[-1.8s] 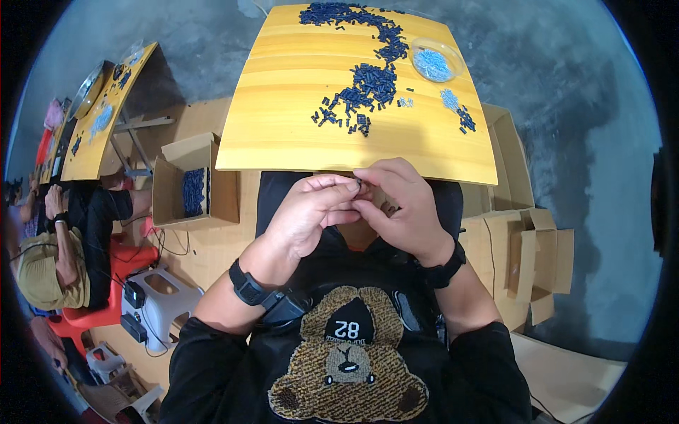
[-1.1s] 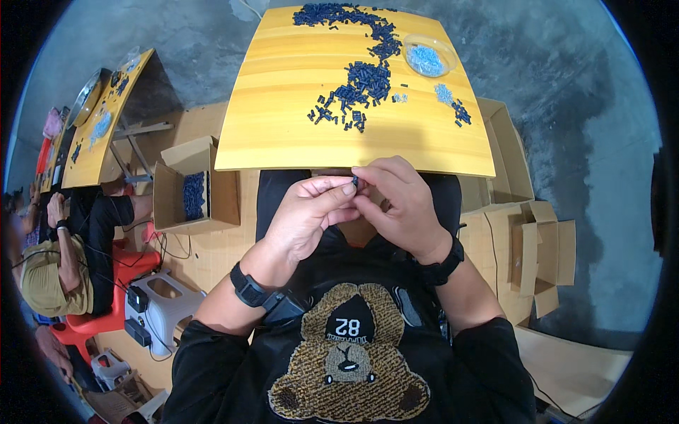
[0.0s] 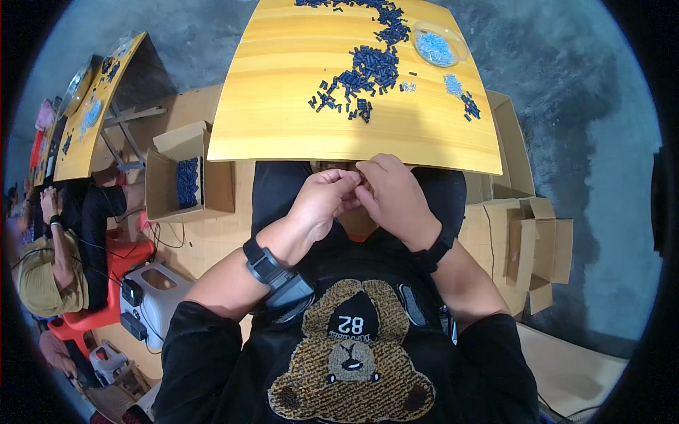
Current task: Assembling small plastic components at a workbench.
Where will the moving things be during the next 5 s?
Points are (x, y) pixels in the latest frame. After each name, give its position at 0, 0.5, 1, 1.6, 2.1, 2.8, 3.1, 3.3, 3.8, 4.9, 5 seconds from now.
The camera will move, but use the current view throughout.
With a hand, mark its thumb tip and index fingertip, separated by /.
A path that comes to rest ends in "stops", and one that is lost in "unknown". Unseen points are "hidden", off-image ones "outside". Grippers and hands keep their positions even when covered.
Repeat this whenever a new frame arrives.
left hand: (356, 173)/(366, 177) (357, 168)/(365, 171) (358, 167)/(366, 169) (359, 169)/(368, 171) (359, 168)/(364, 167) (158, 190)/(165, 192) (173, 166)/(176, 163) (205, 116)/(206, 108) (318, 101)/(321, 95) (312, 106)/(317, 100) (311, 107)/(316, 101)
right hand: (361, 189)/(370, 180) (364, 181)/(374, 175) (365, 180)/(373, 179) (366, 179)/(373, 176) (364, 179)/(370, 175) (380, 169)/(389, 171) (375, 169)/(386, 171) (374, 169)/(383, 170) (379, 173)/(385, 173) (361, 92)/(361, 92) (358, 91)/(358, 90)

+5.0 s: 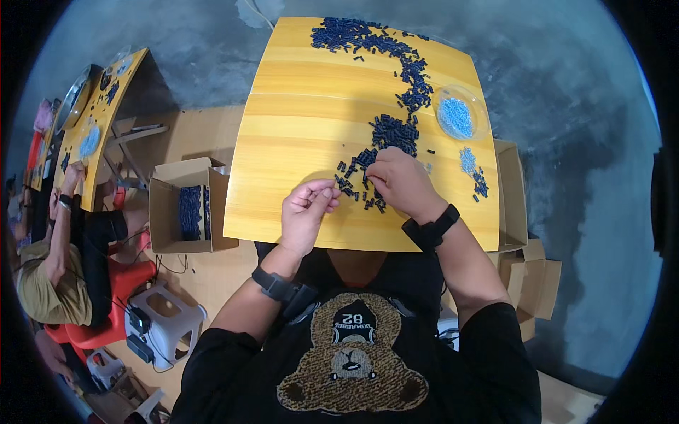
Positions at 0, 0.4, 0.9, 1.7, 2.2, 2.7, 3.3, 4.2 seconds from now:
small dark blue plastic component: hidden hidden hidden (371, 193) (371, 214) (379, 219) (381, 223) (358, 208)
right hand: (376, 178)/(377, 177) (373, 176)/(377, 179) (373, 176)/(377, 179) (377, 200)/(380, 195) (381, 219)/(379, 211) (387, 223)/(385, 217) (386, 233)/(387, 220) (418, 188)/(418, 185)

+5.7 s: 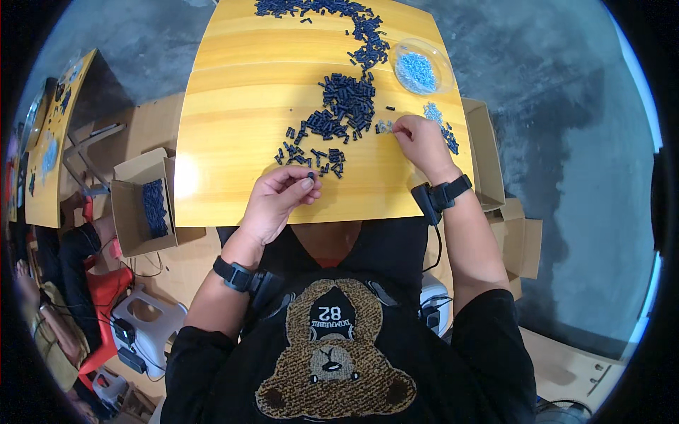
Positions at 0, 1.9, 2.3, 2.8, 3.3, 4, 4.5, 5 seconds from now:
small dark blue plastic component: (312, 176) (312, 174) (312, 174) (315, 176) (316, 178) (301, 163) (317, 181) (327, 187)
tiny translucent gray insert: hidden hidden (400, 143) (398, 142) (330, 170) (320, 196) (329, 184) (330, 185)
left hand: (306, 182)/(311, 173) (306, 180)/(314, 170) (306, 180)/(313, 169) (309, 182)/(317, 172) (311, 185)/(317, 176) (295, 167)/(305, 158) (306, 178)/(311, 172) (318, 190)/(323, 183)
right hand: (402, 131)/(399, 129) (415, 147)/(415, 144) (409, 145)/(408, 143) (402, 148)/(404, 147) (336, 172)/(334, 169) (327, 198)/(327, 196) (337, 189)/(333, 183) (338, 188)/(334, 181)

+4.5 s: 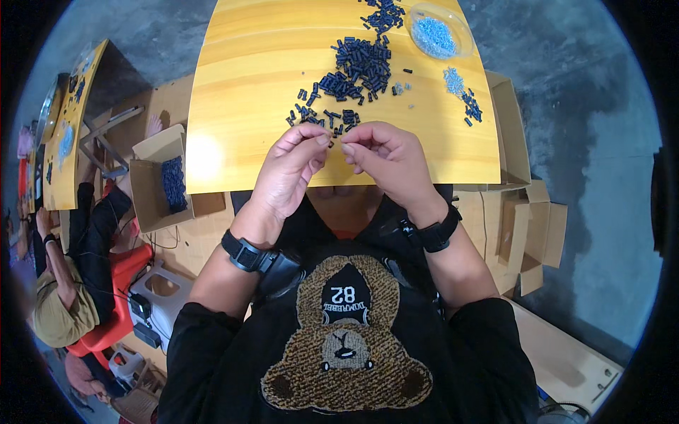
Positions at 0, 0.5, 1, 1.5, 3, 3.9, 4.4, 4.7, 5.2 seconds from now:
small dark blue plastic component: (330, 142) (339, 147) (346, 153) (347, 161) (344, 143) (349, 147) (327, 137) (324, 139) (326, 144)
tiny translucent gray insert: (342, 143) (343, 145) (349, 148) (347, 157) hidden hidden hidden hidden hidden
left hand: (318, 138)/(323, 132) (331, 151)/(336, 144) (342, 163)/(345, 154) (345, 170)/(349, 163) (334, 144)/(343, 146) (339, 147)/(348, 149) (316, 139)/(325, 141) (312, 140)/(319, 140) (318, 145)/(324, 145)
right hand: (349, 148)/(346, 143) (351, 148)/(346, 140) (357, 149)/(352, 146) (355, 157)/(354, 154) (348, 155)/(347, 132) (354, 159)/(355, 143) (395, 121)/(397, 113) (384, 101)/(382, 98) (384, 107)/(384, 108)

